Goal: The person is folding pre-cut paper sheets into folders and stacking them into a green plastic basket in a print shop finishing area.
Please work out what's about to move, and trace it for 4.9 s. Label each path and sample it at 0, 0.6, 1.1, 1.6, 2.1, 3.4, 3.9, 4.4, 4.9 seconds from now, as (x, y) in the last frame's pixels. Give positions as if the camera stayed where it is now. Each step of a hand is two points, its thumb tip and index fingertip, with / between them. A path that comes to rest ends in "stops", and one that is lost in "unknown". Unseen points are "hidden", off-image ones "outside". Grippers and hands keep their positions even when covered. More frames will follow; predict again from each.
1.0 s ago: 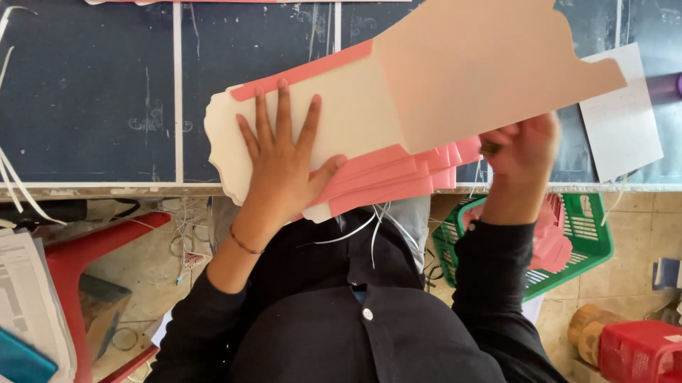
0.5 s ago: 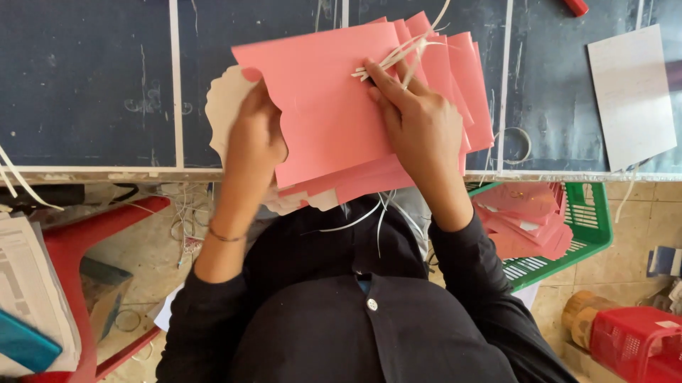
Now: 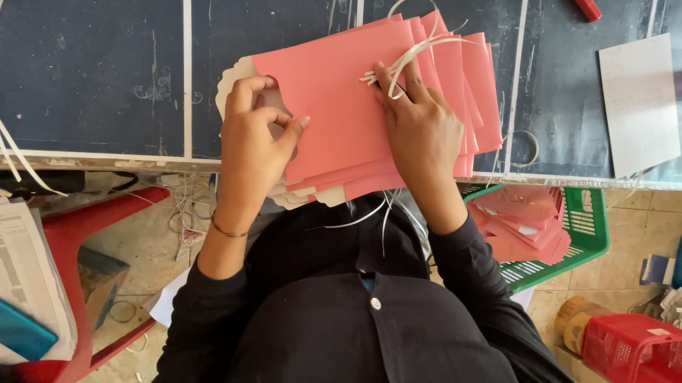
pink die-cut folder sheet: hidden hidden outside (375, 72) (373, 85) (390, 80) (411, 77) (335, 97) (337, 96)
bunch of white paper strips: (403, 61) (402, 64) (404, 63) (639, 28) (405, 3) (615, 82) (498, 162) (426, 49) (422, 53)
left hand: (305, 118)/(293, 136) (305, 121)/(277, 101) outside (348, 139)/(341, 127) (358, 135)/(358, 104) (324, 145)/(341, 86) (357, 147)/(325, 63) (279, 86)/(291, 105) (313, 120)/(281, 128)
right hand: (382, 88)/(378, 65) (382, 93)/(379, 65) (381, 91)/(379, 65) (645, 41)/(643, 26) (391, 29)/(389, 3) (655, 88)/(644, 85) (570, 76)/(559, 67) (399, 77)/(387, 53) (385, 82)/(382, 60)

